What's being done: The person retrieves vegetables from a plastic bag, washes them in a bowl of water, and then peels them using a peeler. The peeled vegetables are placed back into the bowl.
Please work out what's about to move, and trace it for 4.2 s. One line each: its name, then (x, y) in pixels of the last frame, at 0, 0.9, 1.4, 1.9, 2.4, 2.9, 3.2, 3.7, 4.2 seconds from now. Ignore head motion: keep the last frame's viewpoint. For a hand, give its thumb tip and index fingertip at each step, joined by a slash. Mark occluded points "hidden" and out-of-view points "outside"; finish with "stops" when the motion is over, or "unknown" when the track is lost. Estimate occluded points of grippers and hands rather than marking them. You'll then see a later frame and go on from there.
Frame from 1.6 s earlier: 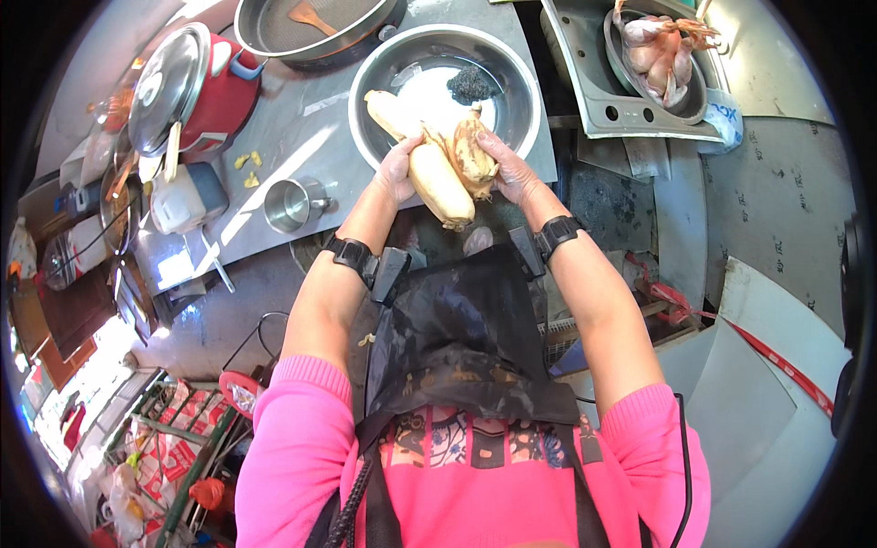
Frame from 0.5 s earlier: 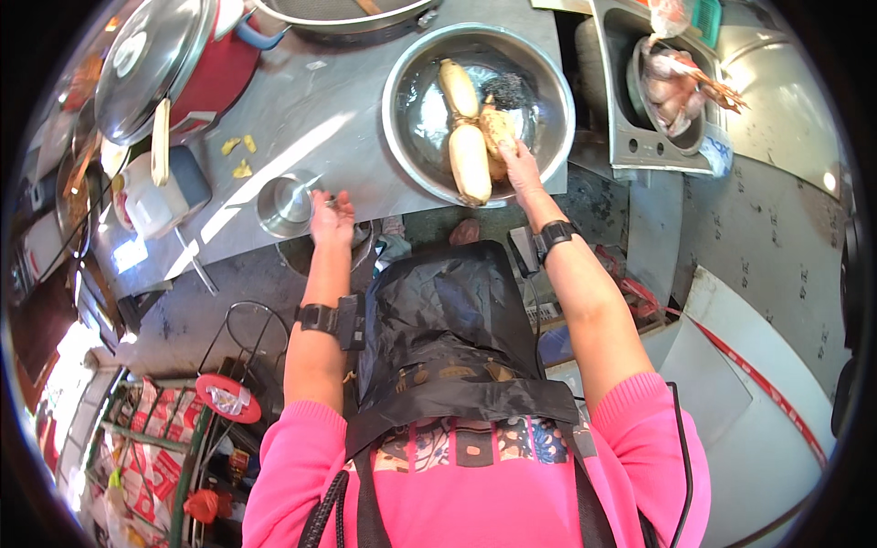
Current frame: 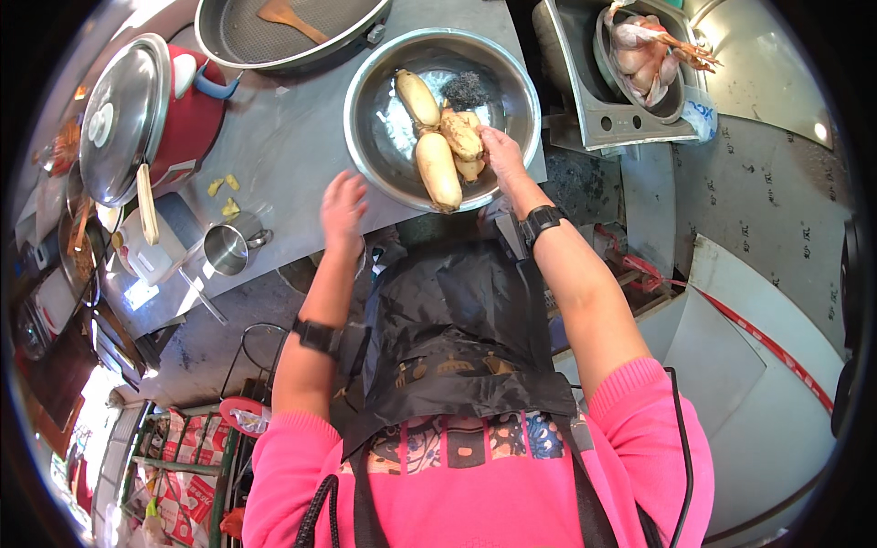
large pale lotus root segment: (437, 171) (415, 171) (429, 170) stops
left hand: (352, 182)/(345, 174) (428, 152)/(409, 131) (413, 177)/(410, 155) (266, 256)/(294, 247) (258, 195)/(244, 171) (209, 206)/(236, 193) (256, 187)/(246, 169) (259, 244)/(263, 236) (275, 247)/(280, 243)
right hand: (482, 131)/(474, 130) (484, 164)/(479, 156) (469, 174)/(463, 173) (474, 162)/(488, 171) (495, 116)/(490, 120) (505, 85)/(497, 89) unknown

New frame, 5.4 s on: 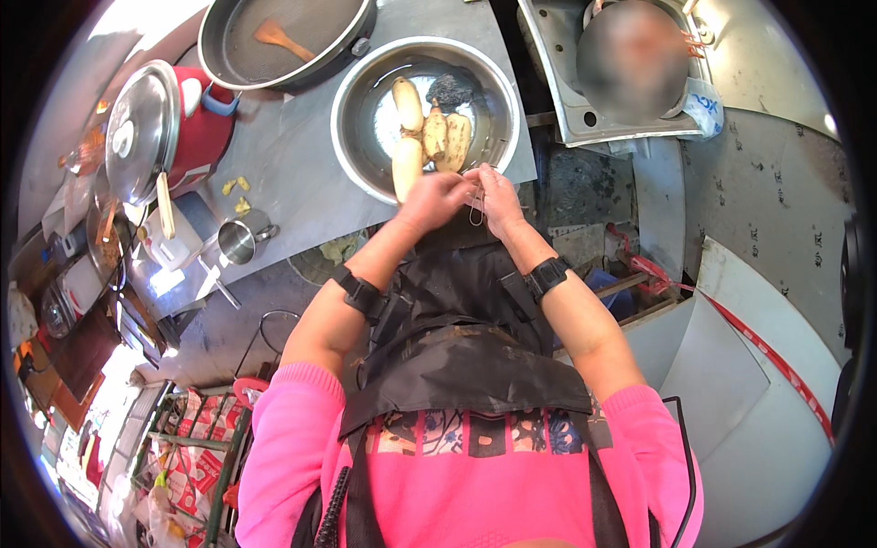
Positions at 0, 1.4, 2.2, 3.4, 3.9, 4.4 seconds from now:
large pale lotus root segment: (407, 166) (407, 166) (407, 166) (377, 180) (371, 168) (418, 218)
smaller pale lotus root segment: (407, 104) (407, 104) (407, 104) (400, 117) (404, 112) (413, 136)
small tapered lotus root piece: (434, 133) hidden (424, 185) (442, 163) (435, 143) (435, 143)
metal vegetable peeler: (476, 205) (487, 121) (467, 105) (480, 132) (474, 134) hidden
left hand: (466, 189)/(462, 186) (465, 128)/(453, 96) (438, 140)/(434, 131) (415, 134)/(425, 140) (407, 151)/(387, 116) (419, 174)/(426, 165)
right hand: (484, 165)/(468, 172) (479, 133)/(473, 135) (465, 107)/(465, 108) (468, 125)/(464, 129) (469, 137)/(467, 131) (455, 160)/(452, 162)

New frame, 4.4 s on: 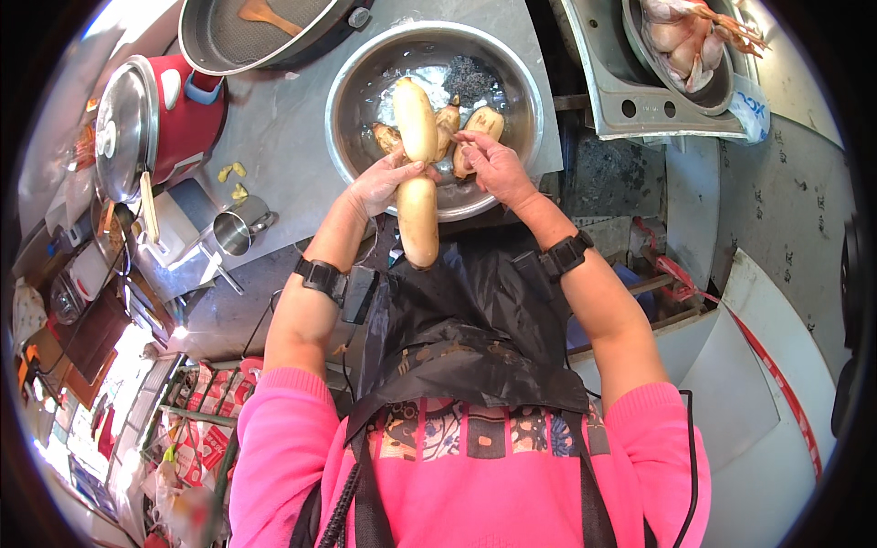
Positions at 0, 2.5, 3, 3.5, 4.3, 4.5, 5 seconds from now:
large pale lotus root segment: (418, 219) (438, 174) stops
smaller pale lotus root segment: (414, 121) (387, 91) stops
steel wool scrubber: (467, 79) (467, 79) (467, 79) (440, 77) (448, 62) (422, 88) (440, 85)
left hand: (424, 163)/(433, 151) (393, 76)/(419, 76) (454, 84)/(479, 81) (412, 81)/(440, 76) (429, 107)/(435, 94) (427, 108)/(427, 99) (417, 79)/(428, 81)
right hand: (466, 148)/(465, 149) (438, 85)/(411, 86) (439, 91)/(428, 96) (423, 74)/(427, 83) (432, 57)/(425, 66) (416, 84)/(405, 99) (454, 58)/(439, 69)

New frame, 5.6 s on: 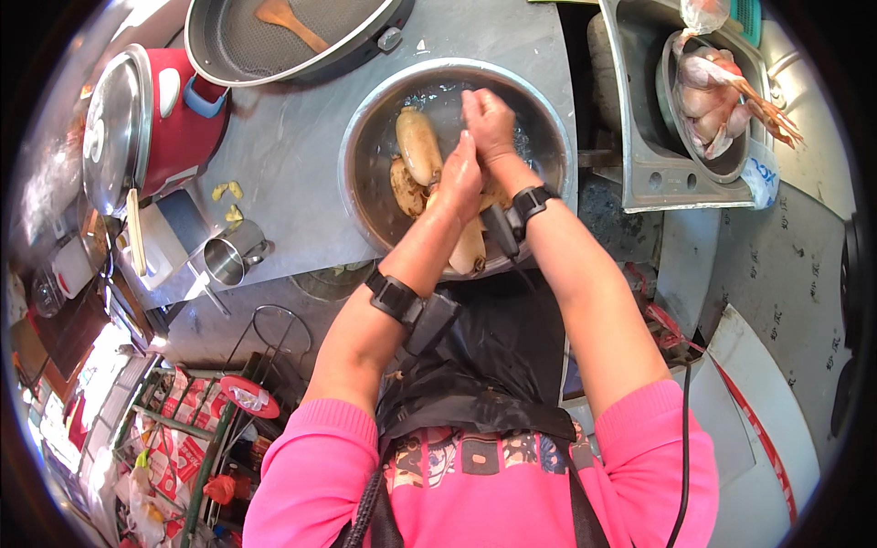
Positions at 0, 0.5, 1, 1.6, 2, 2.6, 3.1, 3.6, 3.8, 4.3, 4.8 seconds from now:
large pale lotus root segment: (466, 244) (466, 244) (451, 229) (456, 226) (442, 230) (452, 222) (456, 210) (461, 208) (462, 207) (448, 271) (444, 311)
smaller pale lotus root segment: (418, 145) (418, 145) (417, 148) (415, 151) (400, 172) (417, 158) (414, 150) (422, 146) (422, 146) (363, 204) (354, 265)
steel wool scrubber: (481, 112) (477, 150) stops
left hand: (454, 133)/(477, 133) (423, 125)/(444, 121) (458, 205)/(447, 183) (328, 253)/(326, 247) (264, 328)/(263, 329) (268, 319)/(264, 303) (257, 262)/(269, 253) (256, 247)/(269, 233) (251, 242)/(262, 230) (294, 243)/(270, 219) (356, 271)/(349, 229)
right hand: (473, 90)/(471, 106) (507, 149)/(492, 155) (469, 217)/(480, 210) (480, 210)/(488, 217) (439, 241)/(440, 223) (462, 290)/(481, 271) (454, 226)/(488, 200) (454, 224)/(493, 188) (456, 221)/(489, 188) (447, 295)/(474, 237) (454, 319)/(465, 251)

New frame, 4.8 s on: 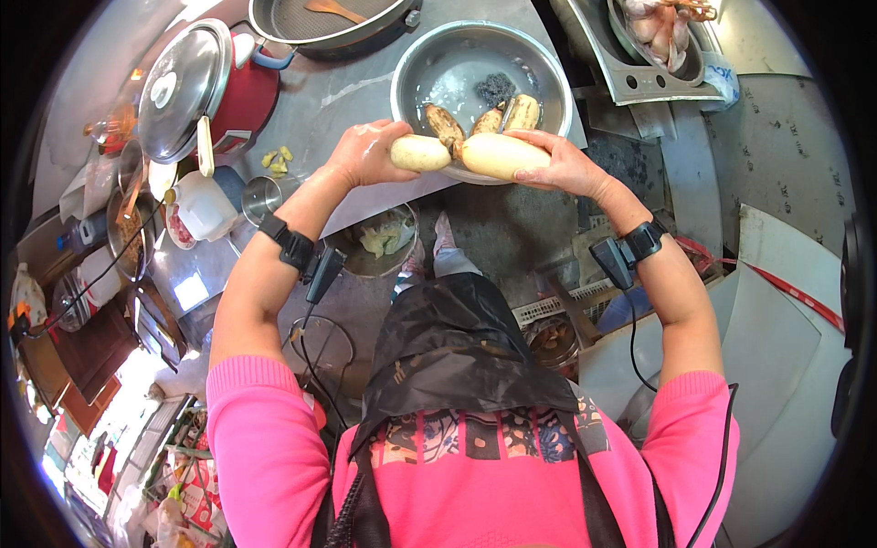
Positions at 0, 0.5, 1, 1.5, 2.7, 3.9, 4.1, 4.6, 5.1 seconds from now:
large pale lotus root segment: (504, 156) (492, 141) (509, 146) (448, 125) (442, 134) stops
smaller pale lotus root segment: (418, 153) (425, 124) (428, 129) (376, 170) (371, 239) (350, 295) (357, 289) stops
metal vegetable peeler: hidden hidden hidden (505, 121) (391, 214) (374, 272) (386, 248) (379, 269) (379, 259)
left hand: (418, 165)/(408, 136) (439, 145)/(428, 123) (440, 153)/(420, 119) (391, 166)/(378, 156) (394, 241)/(371, 226) (373, 301)/(359, 284) (379, 295)/(366, 282) (380, 294)/(369, 276) (378, 293)/(369, 274)
right hand: (513, 167)/(506, 131) (526, 136)/(482, 137) (536, 145)/(498, 146) (450, 142)/(460, 117) (415, 227)/(406, 213) (370, 261)/(392, 271) (382, 244)/(404, 256) (376, 257)/(398, 265) (379, 247)/(400, 264)

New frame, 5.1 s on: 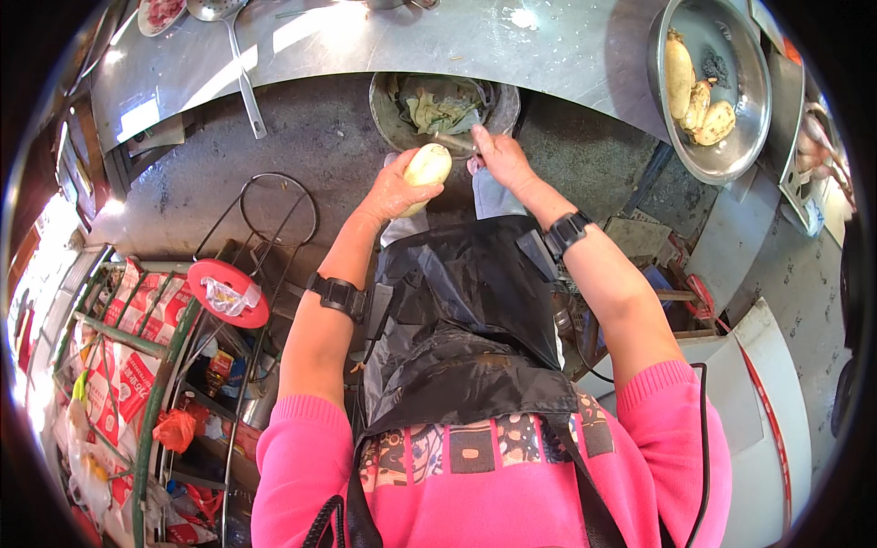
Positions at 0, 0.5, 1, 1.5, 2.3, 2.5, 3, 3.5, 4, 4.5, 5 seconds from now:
smaller pale lotus root segment: (426, 169) (401, 167) (422, 157) (419, 177) (395, 193) (398, 193) (402, 193) (400, 196) (408, 192) (422, 200) (419, 204)
metal vegetable peeler: (458, 142) (486, 130) (477, 122) (461, 154) (406, 168) (437, 139) (408, 199) (422, 164) (413, 194) (434, 145) (427, 155)
left hand: (441, 190)/(428, 155) (409, 153)/(400, 145) (385, 163)/(403, 155) (401, 160)/(437, 163) (374, 173)/(413, 179) (377, 172)/(413, 177) (376, 171)/(410, 170) (381, 172)/(413, 174) (388, 169)/(408, 159) (402, 173)/(432, 172) (396, 175)/(424, 173)
right hand: (475, 128)/(480, 162) (493, 124)/(474, 152) (485, 132)/(451, 143) (472, 168)/(470, 172) (425, 163)/(432, 169) (450, 143)/(455, 154) (423, 200)/(432, 200) (432, 171)/(438, 180) (432, 191)/(438, 196) (446, 149)/(456, 158) (437, 160)/(452, 168)

